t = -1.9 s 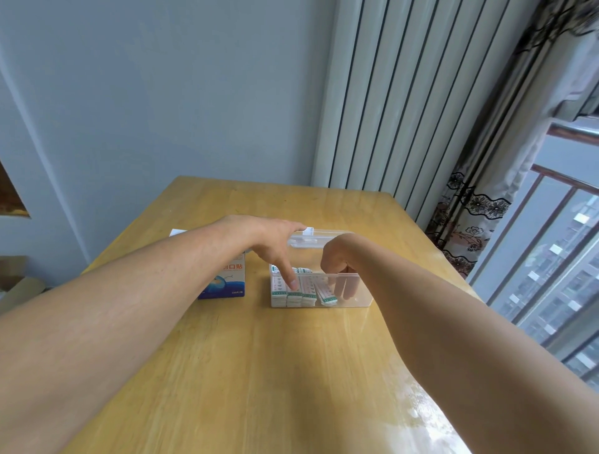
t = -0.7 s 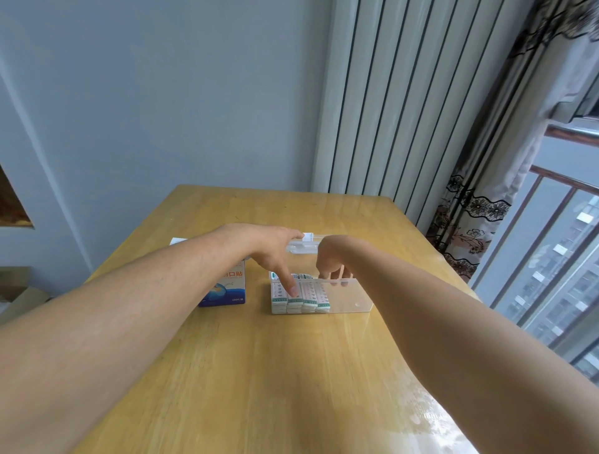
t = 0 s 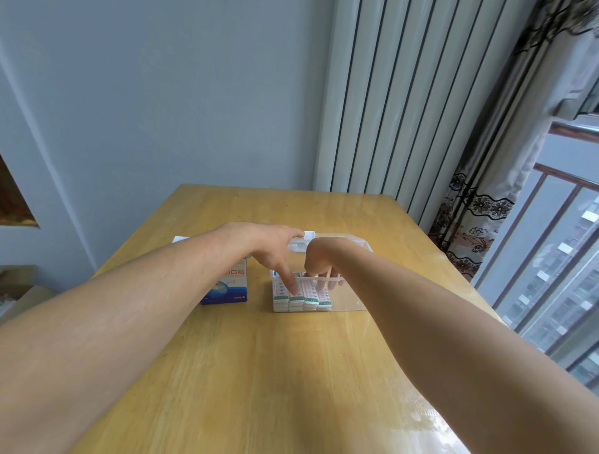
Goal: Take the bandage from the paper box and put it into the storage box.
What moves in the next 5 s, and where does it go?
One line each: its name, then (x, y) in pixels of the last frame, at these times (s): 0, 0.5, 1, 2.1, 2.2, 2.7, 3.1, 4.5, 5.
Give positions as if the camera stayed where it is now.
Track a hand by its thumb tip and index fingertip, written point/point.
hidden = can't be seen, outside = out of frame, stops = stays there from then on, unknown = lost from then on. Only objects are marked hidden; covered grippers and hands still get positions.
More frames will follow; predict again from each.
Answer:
green and white wrapped bandage: hidden hidden hidden hidden hidden hidden (232, 251) (235, 233) (247, 180)
left hand: (300, 293)/(304, 231) (299, 293)/(303, 230) (299, 293)/(304, 230) (281, 293)/(293, 223) (275, 287)/(290, 217) (206, 279)/(207, 224) (213, 274)/(212, 222) (228, 245)/(226, 244) (251, 205)/(251, 212)
right hand: (310, 269)/(316, 266) (308, 280)/(316, 285) (312, 266)/(317, 263) (315, 261)/(313, 258) (315, 258)/(314, 255) (240, 237)/(232, 230) (238, 248)/(230, 236) (238, 247)/(233, 229) (252, 193)/(247, 180)

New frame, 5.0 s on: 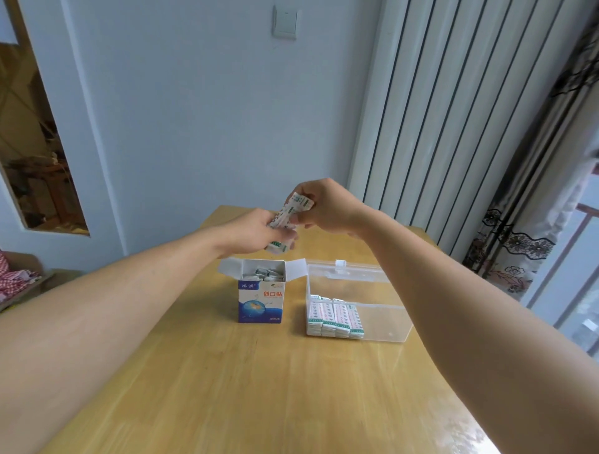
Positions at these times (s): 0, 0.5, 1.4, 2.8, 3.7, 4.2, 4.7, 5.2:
green and white wrapped bandage: (293, 210) (364, 226) (363, 243) (357, 245) (358, 257) (372, 233) (370, 243) (368, 243)
small bunch of wrapped bandages: (280, 242) (351, 251) (345, 236) (343, 237) (342, 237) (348, 241) stops
left hand: (294, 233)/(294, 239) (366, 246)/(367, 247) (351, 234)/(361, 238) (345, 236)/(357, 242) (343, 234)/(350, 241) (354, 236)/(363, 236) stops
right hand: (296, 221)/(292, 209) (357, 234)/(357, 213) (365, 238)/(373, 221) (357, 237)/(357, 225) (362, 257)/(353, 251) (370, 242)/(376, 234) (368, 247)/(369, 219) (375, 242)/(369, 223)

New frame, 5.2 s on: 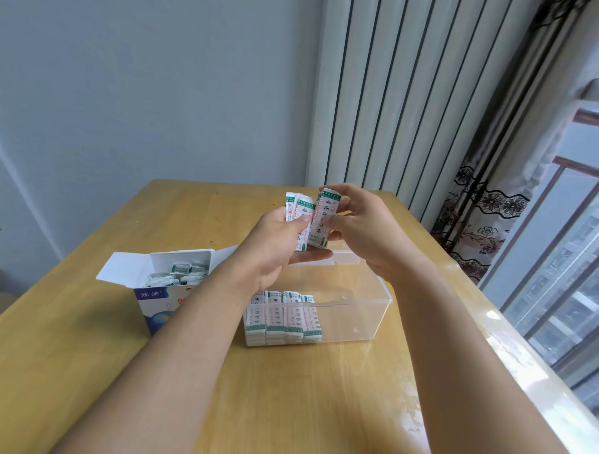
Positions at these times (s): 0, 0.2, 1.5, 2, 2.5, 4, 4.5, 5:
green and white wrapped bandage: (324, 218) (322, 215) (310, 299) (312, 318) (308, 322) (315, 321) (319, 315) (335, 292)
small bunch of wrapped bandages: (299, 220) (297, 217) (276, 196) (279, 198) (279, 199) (284, 203) stops
left hand: (305, 216)/(319, 213) (303, 213)/(314, 209) (277, 198)/(283, 193) (279, 201)/(285, 198) (280, 201)/(285, 196) (284, 205)/(290, 201) stops
right hand: (331, 216)/(323, 190) (331, 215)/(324, 179) (322, 290)/(306, 277) (318, 299)/(312, 287) (307, 305)/(311, 308) (313, 300)/(322, 302) (308, 298)/(318, 295) (347, 284)/(328, 274)

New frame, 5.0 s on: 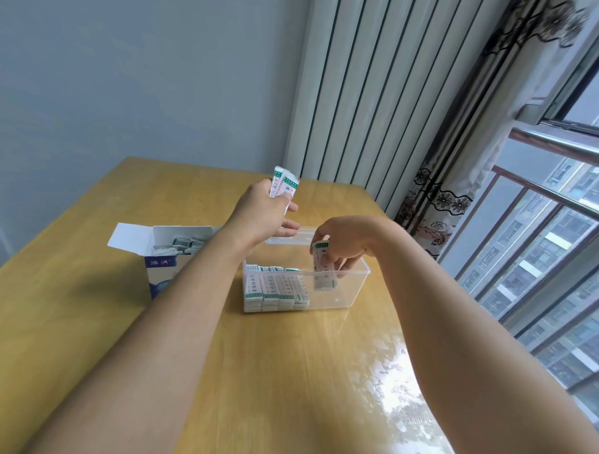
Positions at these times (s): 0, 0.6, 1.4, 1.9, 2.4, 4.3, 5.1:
green and white wrapped bandage: (324, 266) (316, 292) (313, 292) (313, 292) (313, 292) hidden hidden
small bunch of wrapped bandages: (283, 189) (276, 186) (275, 187) (298, 205) (305, 212) (316, 290) (311, 291)
left hand: (284, 191)/(287, 186) (278, 187)/(283, 182) (277, 187)/(281, 184) (298, 208)/(310, 216) (283, 223)/(300, 208) (299, 193)/(299, 186) (301, 197)/(299, 191)
right hand: (332, 261)/(314, 253) (325, 264)/(325, 269) (322, 272)/(324, 279) (307, 192)/(292, 172) (318, 202)/(302, 196) (324, 274)/(321, 272) (324, 269)/(316, 269)

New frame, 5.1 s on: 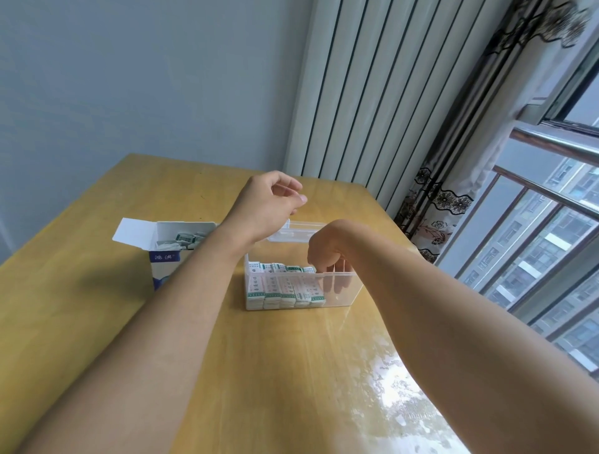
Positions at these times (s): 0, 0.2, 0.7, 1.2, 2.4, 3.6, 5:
thick bunch of wrapped bandages: hidden hidden hidden hidden (190, 237) (294, 190) (313, 198)
left hand: (304, 194)/(302, 188) (297, 190)/(297, 184) (296, 192)/(296, 186) (202, 160)/(208, 150) (173, 248)/(171, 243) (305, 210)/(314, 221) (330, 207)/(316, 220)
right hand: (325, 266)/(318, 266) (311, 261)/(304, 255) (289, 260)/(286, 259) (250, 202)/(240, 202) (198, 225)/(205, 222) (293, 170)/(289, 163) (316, 198)/(318, 193)

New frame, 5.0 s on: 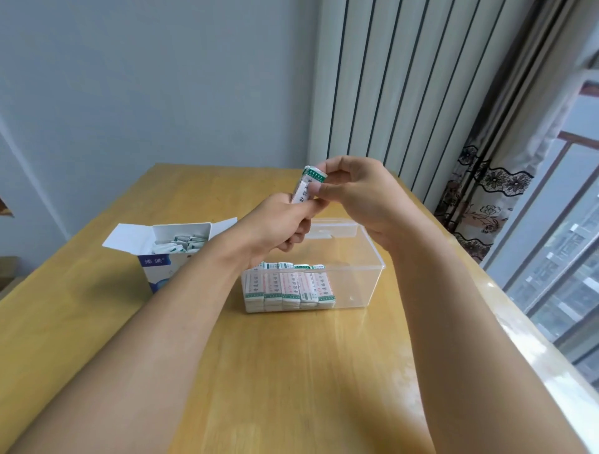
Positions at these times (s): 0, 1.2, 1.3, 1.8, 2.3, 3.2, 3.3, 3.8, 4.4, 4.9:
thick bunch of wrapped bandages: (307, 188) (292, 197) (293, 196) (293, 198) (288, 191) (279, 188) (280, 182) (279, 175) stops
green and white wrapped bandage: hidden (307, 205) (306, 202) (295, 202) (300, 201) (326, 225) (326, 247) (321, 273) (310, 287) (308, 289)
left hand: (328, 196)/(312, 212) (297, 195)/(307, 195) (294, 191)/(308, 195) (290, 185)/(308, 205) (295, 186)/(307, 192) (279, 186)/(288, 188) (279, 180)/(289, 181) (276, 174)/(284, 173) (278, 173)/(287, 172) (279, 175)/(291, 175)
right hand: (310, 188)/(312, 182) (310, 198)/(313, 198) (310, 194)/(315, 192) (305, 193)/(301, 176) (305, 189)/(305, 175) (337, 214)/(327, 204) (335, 234)/(322, 228) (334, 254)/(312, 255) (311, 270)/(319, 267) (317, 261)/(323, 264)

